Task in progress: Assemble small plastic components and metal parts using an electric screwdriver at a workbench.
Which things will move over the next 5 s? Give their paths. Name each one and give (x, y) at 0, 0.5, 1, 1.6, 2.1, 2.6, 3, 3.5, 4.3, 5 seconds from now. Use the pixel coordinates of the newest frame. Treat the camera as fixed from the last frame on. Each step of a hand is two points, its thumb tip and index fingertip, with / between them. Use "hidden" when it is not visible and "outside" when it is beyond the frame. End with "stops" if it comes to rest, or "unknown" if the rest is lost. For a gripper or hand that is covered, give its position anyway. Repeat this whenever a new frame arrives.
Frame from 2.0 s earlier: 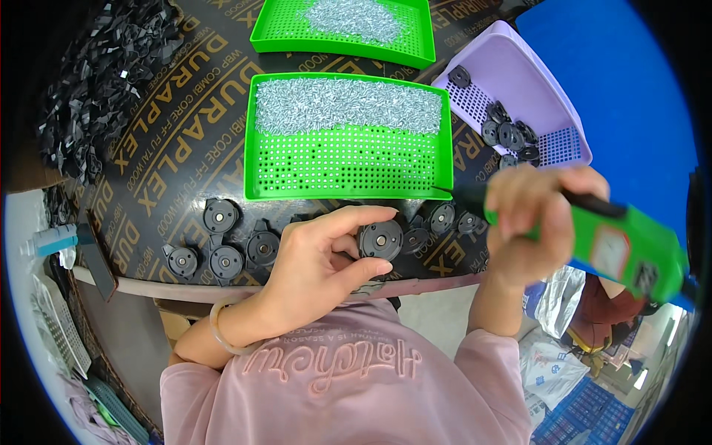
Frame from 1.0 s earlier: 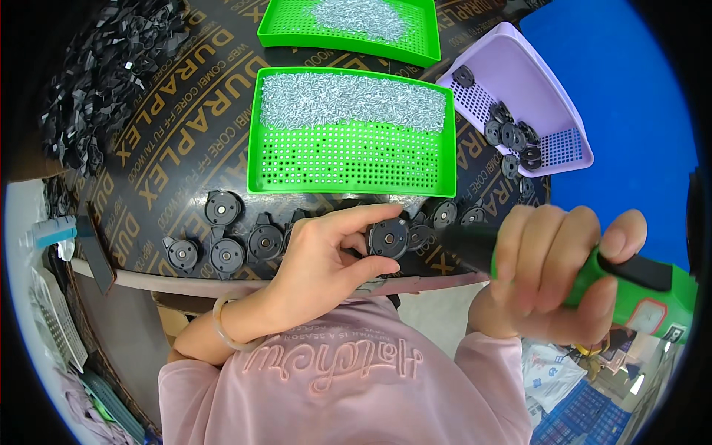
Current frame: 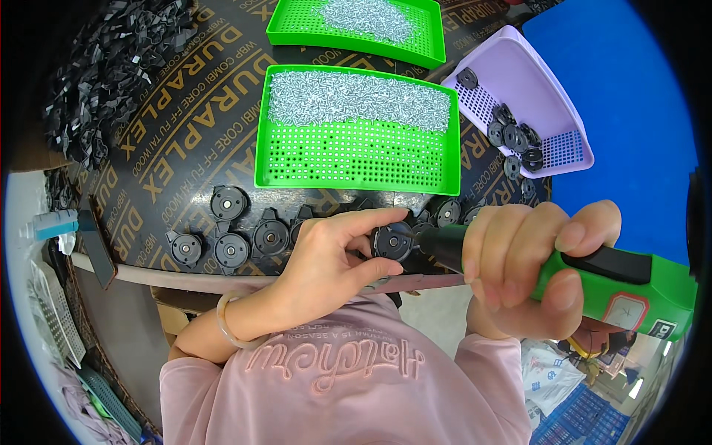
green electric screwdriver: (562, 275) (557, 281) (584, 286) (551, 192) (577, 275) (549, 323) (533, 340) (561, 355) (517, 160) (567, 198)
round black plastic part: (393, 241) (394, 244) (401, 247) (382, 226) (386, 230) (388, 238) (382, 245) (233, 327) hidden hidden
round black plastic part: (187, 248) (187, 248) (187, 248) (187, 248) (187, 248) (187, 248) (187, 248) (187, 248) (181, 242) (330, 216)
left hand: (389, 270)/(397, 214) (391, 269)/(400, 215) (392, 270)/(406, 217) (379, 257)/(388, 199) (384, 260)/(390, 204) (381, 266)/(397, 205) (374, 271)/(393, 212) (247, 349)/(255, 301) (186, 247)/(170, 241) (335, 247)/(338, 186)
right hand: (578, 290)/(578, 230) (560, 295)/(564, 239) (592, 308)/(603, 245) (528, 155)/(537, 142) (601, 292)/(608, 233) (547, 365)/(569, 292) (517, 380)/(544, 316) (600, 425)/(626, 343) (486, 124)/(501, 103) (601, 188)/(585, 131)

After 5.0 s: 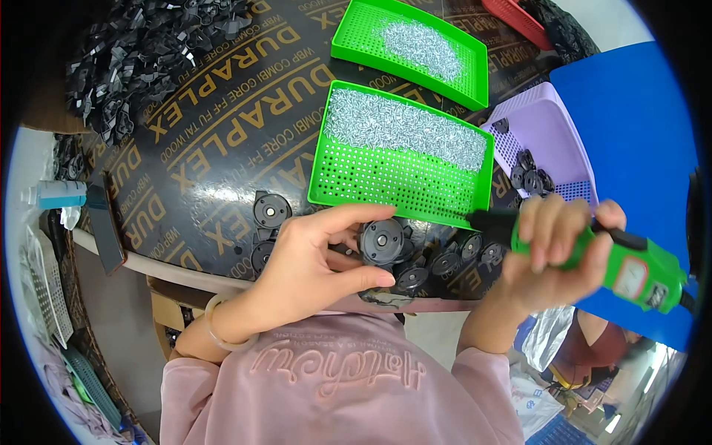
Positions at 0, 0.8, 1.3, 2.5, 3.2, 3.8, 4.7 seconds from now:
green electric screwdriver: (584, 251) (559, 315) (569, 260) (564, 294) (549, 302) (546, 216) (565, 273)
round black plastic part: (382, 240) (394, 257) (392, 236) (392, 236) (392, 250) (381, 240) (376, 239)
left hand: (378, 268)/(389, 212) (381, 280)/(400, 231) (389, 265)/(401, 212) (378, 264)/(391, 209) (377, 273)/(396, 224) (372, 264)/(384, 210) (379, 267)/(382, 214)
right hand: (609, 247)/(605, 204) (559, 343)/(568, 297) (576, 266)/(588, 220) (598, 338)/(611, 273) (549, 327)/(560, 267) (525, 184)/(540, 164) (600, 284)/(604, 232)

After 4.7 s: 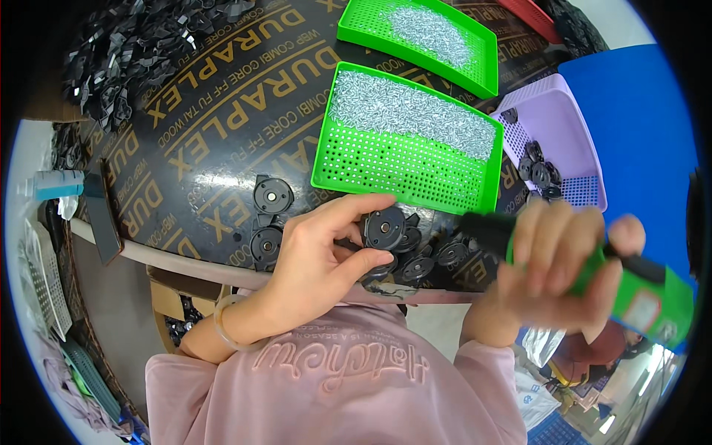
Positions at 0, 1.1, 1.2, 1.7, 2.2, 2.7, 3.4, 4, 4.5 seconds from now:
green electric screwdriver: (584, 270) (538, 345) (535, 345) (593, 273) (547, 204) (541, 199) (558, 297) (541, 335) (544, 227)
round black plastic part: (385, 227) (381, 244) (377, 246) (164, 304) hidden hidden hidden hidden hidden
round black plastic part: (271, 196) (271, 196) (271, 196) (271, 196) (273, 196) (299, 201) (363, 224) (367, 240) (362, 226)
left hand: (386, 256)/(391, 201) (366, 270)/(385, 211) (363, 272)/(381, 215) (166, 330)/(160, 287) (275, 194)/(245, 188) (303, 186)/(298, 147) (357, 248)/(369, 190) (354, 270)/(376, 213) (358, 253)/(371, 198)
right hand: (618, 283)/(624, 230) (520, 394)/(552, 323) (516, 398)/(550, 323) (630, 307)/(639, 236) (520, 171)/(539, 147) (506, 159)/(528, 144) (565, 344)/(589, 257) (502, 386)/(552, 313) (501, 195)/(529, 173)

